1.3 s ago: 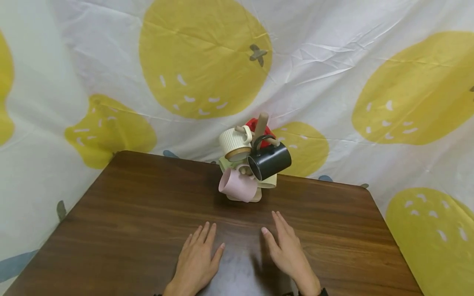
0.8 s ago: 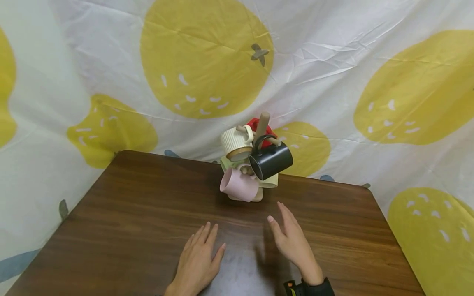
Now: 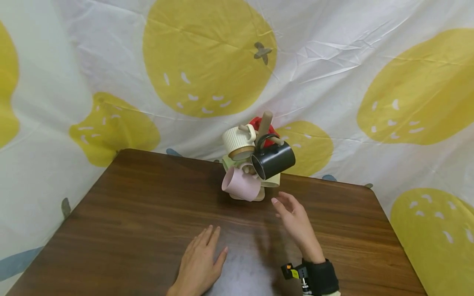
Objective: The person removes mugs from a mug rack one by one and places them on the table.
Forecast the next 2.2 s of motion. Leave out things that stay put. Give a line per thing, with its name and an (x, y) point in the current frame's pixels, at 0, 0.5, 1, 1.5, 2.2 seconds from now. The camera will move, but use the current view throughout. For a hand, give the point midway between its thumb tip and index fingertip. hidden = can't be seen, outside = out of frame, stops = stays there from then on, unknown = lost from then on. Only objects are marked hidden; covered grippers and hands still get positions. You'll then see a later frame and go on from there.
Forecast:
right hand: (269, 191) (268, 184) (268, 174) (268, 165) (268, 155)

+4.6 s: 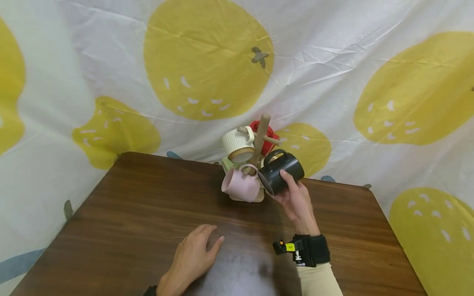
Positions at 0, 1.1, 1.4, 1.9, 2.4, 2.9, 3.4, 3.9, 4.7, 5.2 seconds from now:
black mug: (281, 173) (277, 187) (276, 191) (276, 194) (275, 198) (274, 202) (268, 209) (265, 212) (263, 213) (261, 215)
right hand: (276, 169) (273, 183) (272, 185) (272, 188) (271, 192) (270, 195) (265, 201) (262, 204) stops

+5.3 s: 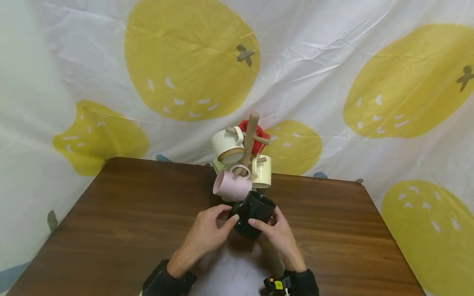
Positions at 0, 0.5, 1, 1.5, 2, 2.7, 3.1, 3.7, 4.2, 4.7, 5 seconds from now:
black mug: (254, 215) (252, 216) (251, 217) (250, 217) (250, 218) (249, 219) (248, 219) (246, 218) (237, 214) (231, 213) (226, 212)
left hand: (233, 209) (235, 208) (236, 209) (237, 211) (238, 211) (232, 215) (229, 216) (226, 216) (217, 214) (213, 214) (207, 214)
right hand: (251, 206) (250, 207) (248, 209) (247, 209) (246, 210) (245, 211) (244, 211) (242, 211) (244, 208) stops

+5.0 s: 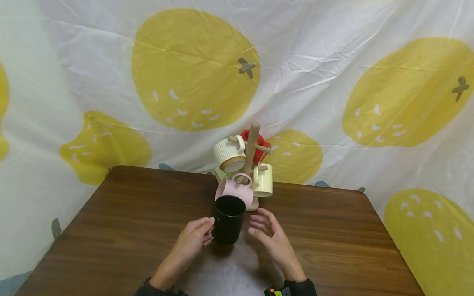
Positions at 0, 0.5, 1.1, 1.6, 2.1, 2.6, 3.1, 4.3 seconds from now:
black mug: (228, 220) (220, 219) (208, 218) (195, 219) (180, 223) (168, 224) (151, 223) (129, 231)
left hand: (209, 221) (201, 222) (189, 222) (177, 226) (165, 230) (153, 231) (138, 232) (120, 240)

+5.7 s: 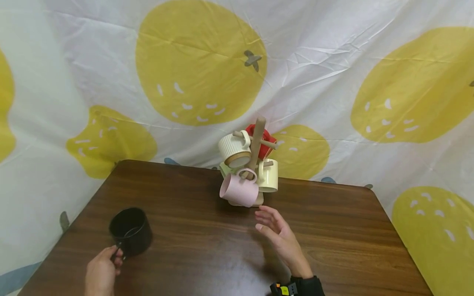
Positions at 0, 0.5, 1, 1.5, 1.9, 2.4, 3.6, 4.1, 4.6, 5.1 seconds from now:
left hand: (125, 243) (124, 241) (118, 241) (112, 241) (117, 240) (138, 237) (174, 225) (186, 224) (190, 223) (202, 211)
right hand: (253, 211) (253, 211) (252, 212) (252, 212) (252, 211) (254, 210) (255, 210) (257, 208) (260, 204) (261, 204)

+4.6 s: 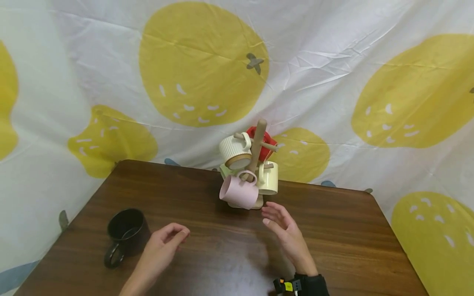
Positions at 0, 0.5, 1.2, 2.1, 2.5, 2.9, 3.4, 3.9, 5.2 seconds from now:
left hand: (190, 224) (201, 212) (210, 216) (212, 219) (210, 219) (209, 222) (210, 226) (207, 225) (206, 236)
right hand: (260, 207) (261, 206) (265, 202) (274, 189) (274, 182) (273, 175) (265, 172) (261, 171) (259, 169)

